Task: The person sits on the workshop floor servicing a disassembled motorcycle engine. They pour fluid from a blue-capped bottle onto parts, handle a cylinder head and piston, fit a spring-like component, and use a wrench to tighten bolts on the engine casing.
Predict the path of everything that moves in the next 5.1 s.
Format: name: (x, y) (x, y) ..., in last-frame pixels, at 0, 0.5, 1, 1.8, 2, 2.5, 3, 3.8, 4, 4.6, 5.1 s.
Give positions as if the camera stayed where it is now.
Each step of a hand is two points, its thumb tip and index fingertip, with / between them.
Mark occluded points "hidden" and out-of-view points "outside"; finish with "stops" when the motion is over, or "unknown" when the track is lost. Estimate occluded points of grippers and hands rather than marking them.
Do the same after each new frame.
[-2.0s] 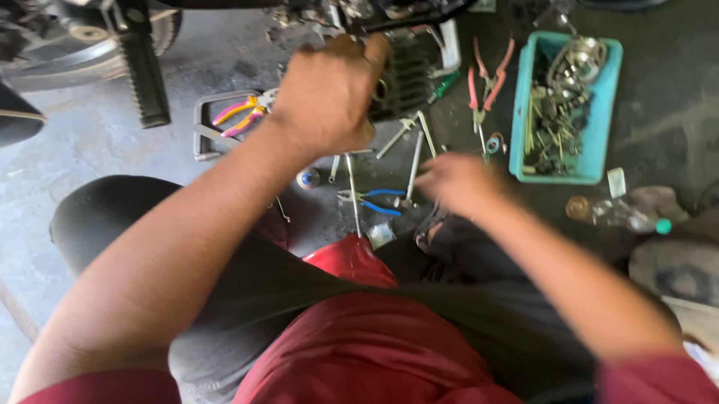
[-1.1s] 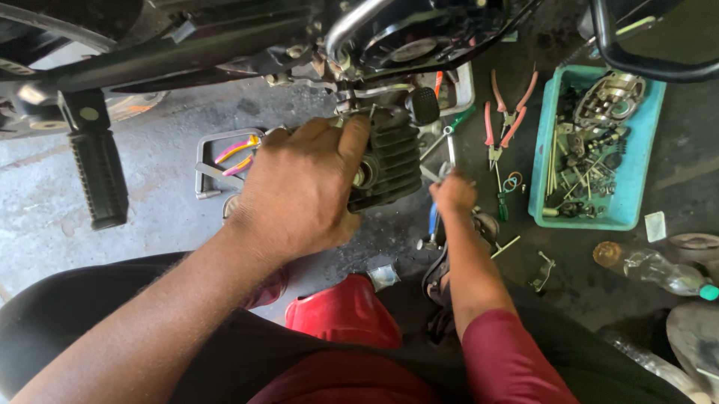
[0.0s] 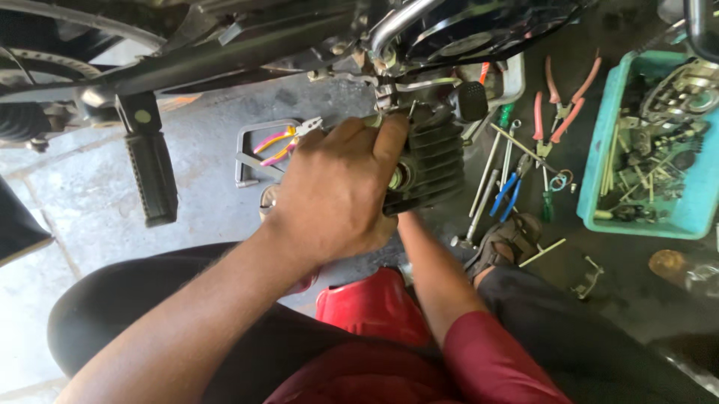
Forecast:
finned cylinder head: (409, 164) (411, 170) (398, 175) (359, 157) (347, 158) (339, 158) (327, 147) (386, 159) (385, 158) (388, 163) (369, 165)
pink and yellow pliers: (284, 140) (284, 140) (284, 140) (284, 140) (284, 140) (284, 140) (291, 133) (324, 108) stops
left hand: (380, 201)/(394, 120) (381, 202)/(393, 128) (393, 196)/(393, 136) (431, 172)/(421, 132) (429, 171)/(414, 135) (419, 173)/(406, 145) (409, 163)/(392, 129) (396, 175)/(397, 130) (394, 178)/(398, 124) (385, 186)/(395, 122) (401, 177)/(402, 129)
right hand: (366, 170)/(374, 161) (472, 196)/(490, 186) (377, 211)/(377, 205) (328, 116)/(338, 104) (329, 182)/(330, 155) (279, 144)/(281, 134) (283, 130)/(285, 114) (296, 221)/(303, 216) (296, 218)/(308, 212) (352, 216)/(363, 210) (337, 186)/(349, 176)

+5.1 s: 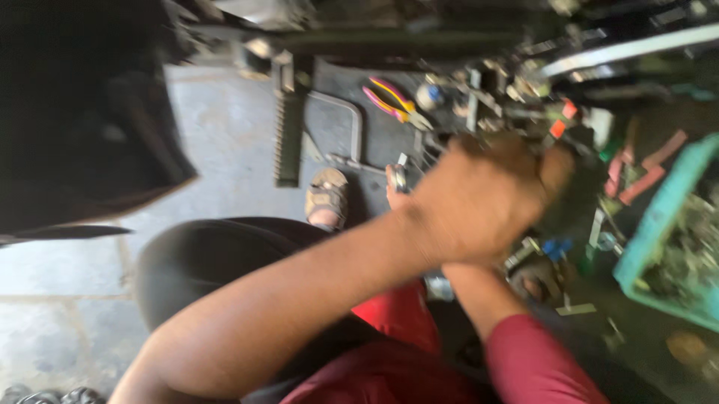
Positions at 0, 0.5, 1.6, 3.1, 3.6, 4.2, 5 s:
finned cylinder head: (511, 183) (502, 186) (409, 231) (399, 173) stops
small metal hacksaw: (334, 131) (301, 124) (581, 218) (564, 211) stops
left hand: (519, 200)/(544, 156) (514, 209)/(541, 167) (398, 263)/(406, 228) (435, 193)/(427, 170) outside outside (415, 389)/(433, 355)
right hand: (393, 185)/(406, 179) (307, 159)/(321, 143) (583, 249)/(592, 234) outside outside outside/(607, 399) outside

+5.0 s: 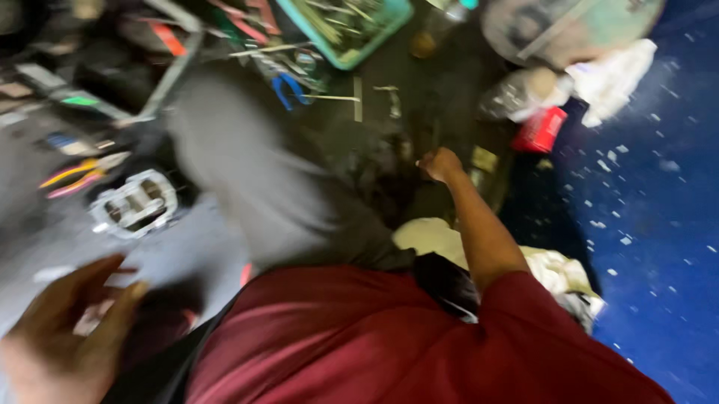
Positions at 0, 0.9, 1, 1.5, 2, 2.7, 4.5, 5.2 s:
dirty brown rag: (393, 180) (344, 99) (136, 81) (148, 227) (53, 187) (254, 205) (402, 184) (402, 184)
teal plastic parts tray: (343, 13) (343, 13) (343, 13) (343, 13) (343, 13) (343, 13) (343, 13) (315, 5)
left hand: (142, 284)/(119, 256) (195, 237)/(161, 172) (107, 240)/(97, 168) (192, 286)/(146, 244) (92, 216)/(61, 185) (198, 186)/(222, 140) (275, 117)/(239, 54) (269, 170)/(270, 156)
right hand: (413, 162)/(421, 154) (350, 160)/(334, 126) (217, 248)/(182, 205) (108, 185)/(108, 181) (108, 197)/(78, 152) (160, 208)/(157, 210) (332, 112)/(340, 100) (311, 105)/(317, 102)

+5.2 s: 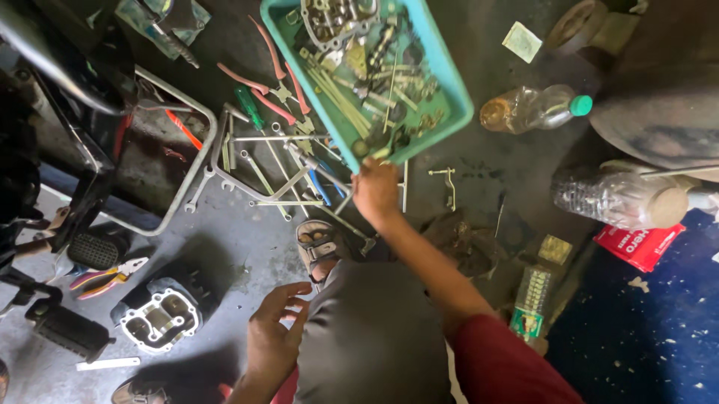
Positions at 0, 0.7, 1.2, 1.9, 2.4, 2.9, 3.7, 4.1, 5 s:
teal plastic parts tray: (367, 70) (357, 86) stops
coiled valve spring: hidden (374, 114) (367, 162) hidden hidden hidden hidden hidden hidden
left hand: (303, 307)/(305, 288) (314, 295)/(312, 281) (319, 203)/(322, 196) (287, 243)/(296, 244) (300, 241)/(307, 242) (299, 251)/(304, 253) (297, 252)/(303, 253) (298, 254)/(304, 254) (322, 199)/(327, 198)
right hand: (355, 177)/(362, 172) (364, 114)/(382, 105) (359, 156)/(372, 152) (408, 107)/(416, 102) (425, 100)/(423, 97) (404, 116)/(410, 111) (377, 90)/(374, 86) (395, 109)/(393, 105) (374, 161)/(366, 154)

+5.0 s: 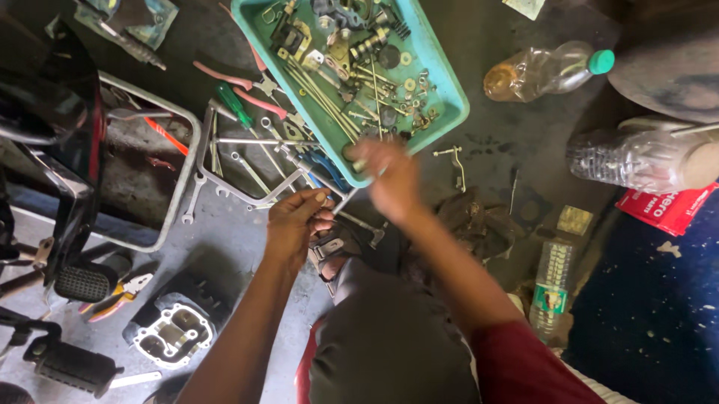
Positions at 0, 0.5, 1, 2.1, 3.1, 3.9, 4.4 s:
left hand: (321, 196)/(327, 193) (313, 246)/(316, 246) (313, 246)/(317, 247) (330, 208)/(329, 197) outside outside outside
right hand: (373, 148)/(363, 142) (400, 78)/(399, 76) (407, 107)/(407, 104) (321, 190)/(314, 189) outside outside outside

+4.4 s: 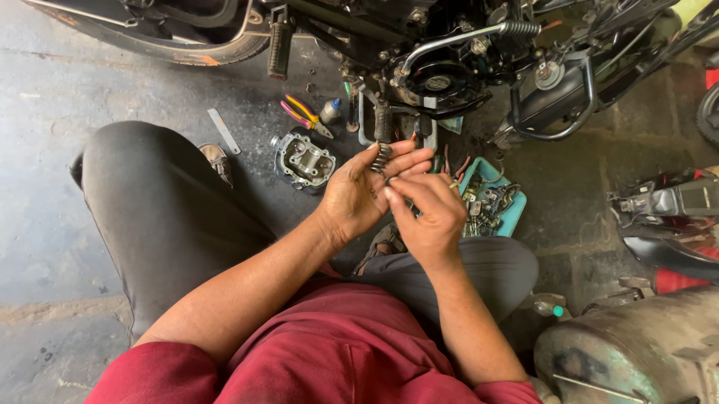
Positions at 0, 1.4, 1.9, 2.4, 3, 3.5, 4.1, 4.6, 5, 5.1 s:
coiled valve spring: (381, 158) (409, 164) (421, 156) (424, 157) (417, 167) (415, 181) (414, 173) (415, 175) (422, 181) (422, 182)
round metal spring retainer: (389, 183) (381, 188) (388, 189) (400, 191) (437, 179) (422, 184) (424, 174) (426, 176) (432, 182) (433, 183)
left hand: (373, 143)/(410, 144) (389, 162)/(398, 163) (366, 141)/(410, 156) (372, 144)/(414, 158) (394, 163)/(405, 166) (397, 174)/(404, 173) (395, 171)/(409, 164) (398, 171)/(412, 164) (405, 180)/(415, 169) (407, 183)/(416, 171)
right hand: (391, 187)/(397, 178) (437, 177)/(438, 169) (379, 207)/(384, 196) (398, 195)/(404, 182) (436, 183)/(439, 179) (432, 184)/(430, 178) (382, 212)/(386, 201) (432, 189)/(431, 188) (440, 185)/(439, 183) (442, 185)/(441, 184)

